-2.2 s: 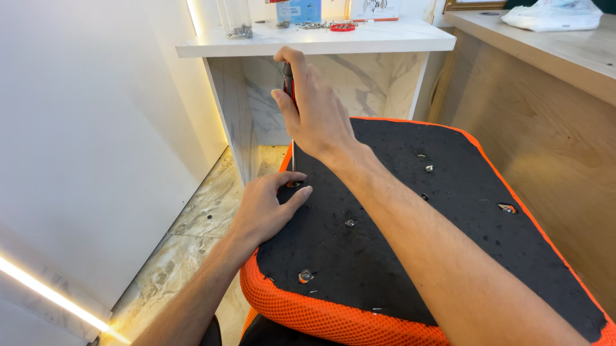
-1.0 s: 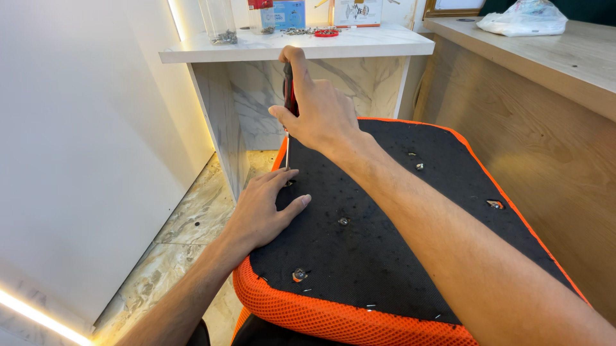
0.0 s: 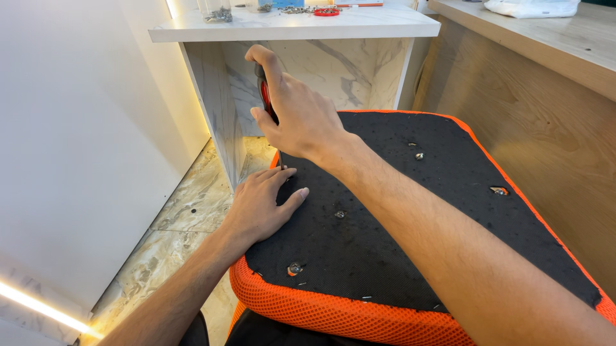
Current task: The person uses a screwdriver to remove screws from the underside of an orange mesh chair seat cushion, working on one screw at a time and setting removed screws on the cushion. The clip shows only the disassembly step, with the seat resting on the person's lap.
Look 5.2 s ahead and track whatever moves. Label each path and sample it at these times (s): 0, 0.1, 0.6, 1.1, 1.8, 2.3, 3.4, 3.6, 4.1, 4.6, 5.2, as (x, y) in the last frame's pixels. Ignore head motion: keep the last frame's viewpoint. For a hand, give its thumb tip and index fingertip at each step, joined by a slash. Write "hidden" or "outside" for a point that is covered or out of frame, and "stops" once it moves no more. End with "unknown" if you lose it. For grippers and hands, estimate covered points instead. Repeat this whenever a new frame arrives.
red and black screwdriver: (269, 106) (263, 103) (255, 103) (254, 106) (261, 106) (267, 107) (278, 107) (296, 112) (286, 115) (290, 116) (292, 104)
right hand: (256, 111)/(255, 54) (260, 112)/(246, 56) (259, 114)/(241, 56) (252, 118)/(239, 62) (254, 113)/(254, 59) (259, 117)/(264, 60) (278, 123)/(275, 56) (279, 119)/(301, 61) (265, 119)/(282, 64) (272, 109)/(293, 93) (295, 111)/(275, 114)

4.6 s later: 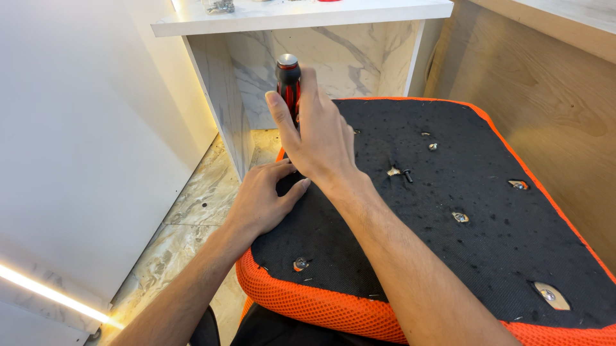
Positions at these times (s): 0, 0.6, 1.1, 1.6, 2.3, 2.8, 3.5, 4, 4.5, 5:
red and black screwdriver: (291, 106) (293, 93) (296, 98) (291, 97) (301, 97) (289, 97) (307, 98) (303, 94) (300, 98) (299, 99)
left hand: (304, 185)/(300, 169) (308, 185)/(301, 166) (312, 189)/(304, 166) (312, 189)/(299, 154) (312, 188)/(300, 157) (310, 188)/(302, 161) (308, 189)/(302, 163) (309, 185)/(298, 163) (298, 177)/(275, 156) (292, 176)/(286, 163)
right hand: (272, 99)/(293, 82) (296, 101)/(276, 104) (290, 108)/(285, 103) (285, 103)/(285, 103) (301, 108)/(289, 106) (287, 108)/(278, 106) (300, 100)/(288, 103) (307, 96)/(290, 96) (311, 95)/(287, 89) (305, 94)/(286, 88)

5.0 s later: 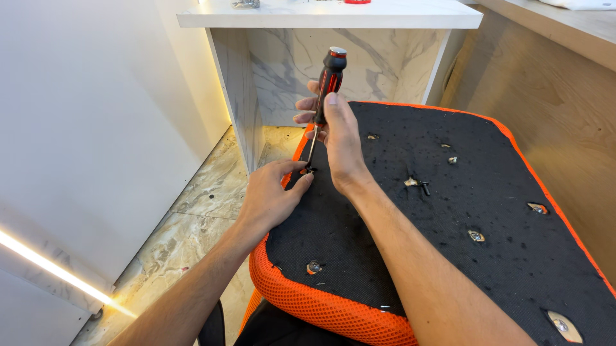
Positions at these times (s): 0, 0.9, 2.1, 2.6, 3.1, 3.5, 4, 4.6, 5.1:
red and black screwdriver: (324, 101) (337, 106) (325, 99) (338, 98) (334, 100) (320, 104) (323, 94) (323, 92) (330, 99)
right hand: (332, 97)/(311, 88) (355, 91)/(325, 88) (320, 105)/(316, 94) (341, 98)/(325, 88) (340, 96)/(321, 91) (308, 107)/(312, 106) (320, 99)/(311, 94) (321, 95)/(306, 91) (331, 102)/(320, 90)

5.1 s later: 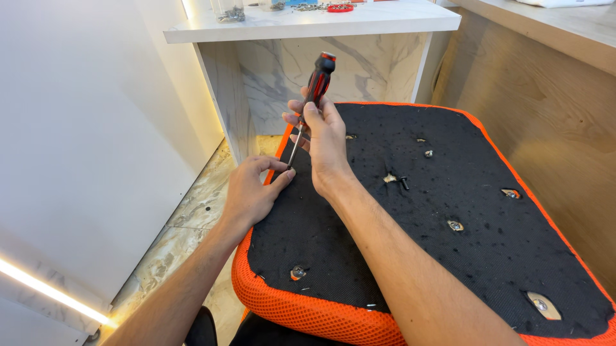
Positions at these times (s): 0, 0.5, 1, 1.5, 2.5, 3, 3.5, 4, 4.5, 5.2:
red and black screwdriver: (312, 101) (306, 103) (302, 103) (289, 107) (293, 112) (298, 113) (296, 114) (304, 112) (304, 114) (308, 110)
left hand: (290, 174)/(284, 167) (283, 182)/(286, 168) (296, 163)/(290, 152) (289, 162)/(289, 160) (294, 174)/(290, 162) (284, 184)/(287, 162) (271, 183)/(282, 161) (277, 181)/(281, 162) stops
right hand: (312, 104)/(302, 93) (300, 106)/(296, 95) (299, 105)/(286, 101) (293, 114)/(309, 60) (280, 115)/(301, 65) (293, 116)/(304, 57) (283, 115)/(297, 56) (291, 112)/(305, 57) (285, 116)/(307, 59) (297, 111)/(313, 56)

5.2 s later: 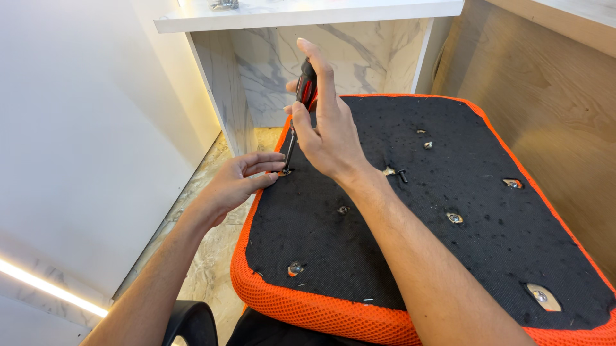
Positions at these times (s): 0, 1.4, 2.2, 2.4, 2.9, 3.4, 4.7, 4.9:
left hand: (276, 176)/(282, 157) (287, 169)/(283, 155) stops
right hand: (293, 103)/(309, 46) (292, 105)/(321, 52) (289, 107)/(307, 49) (294, 99)/(313, 41) (295, 98)/(313, 39) (292, 108)/(312, 51) (292, 108)/(308, 45) (281, 113)/(301, 56)

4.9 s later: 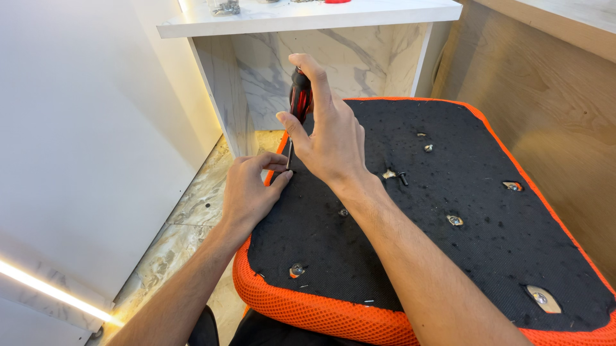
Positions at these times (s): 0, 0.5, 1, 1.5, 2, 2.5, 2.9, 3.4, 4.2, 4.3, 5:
red and black screwdriver: (298, 111) (305, 109) (311, 107) (308, 112) (309, 108) (316, 106) (317, 107) (315, 108) (318, 109) (321, 108) (370, 97)
small black screw: (288, 170) (288, 170) (289, 170) (288, 171) (287, 170) (287, 170) (287, 170) (287, 170) (288, 169) (288, 169) (299, 116)
left hand: (288, 173)/(285, 160) (288, 173)/(286, 160) (287, 174)/(286, 162) (289, 174)/(287, 162) (273, 170)/(276, 159) (275, 173)/(282, 165) (275, 172)/(283, 167) (272, 173)/(282, 167) (271, 172)/(280, 164) (272, 172)/(279, 163) (278, 169)/(285, 163)
right hand: (281, 116)/(302, 61) (290, 107)/(310, 59) (302, 105)/(321, 50) (291, 116)/(315, 63) (297, 108)/(319, 64) (312, 107)/(335, 55) (317, 110)/(333, 57) (304, 109)/(322, 55) (305, 116)/(335, 60) (307, 103)/(337, 58) (374, 91)/(417, 73)

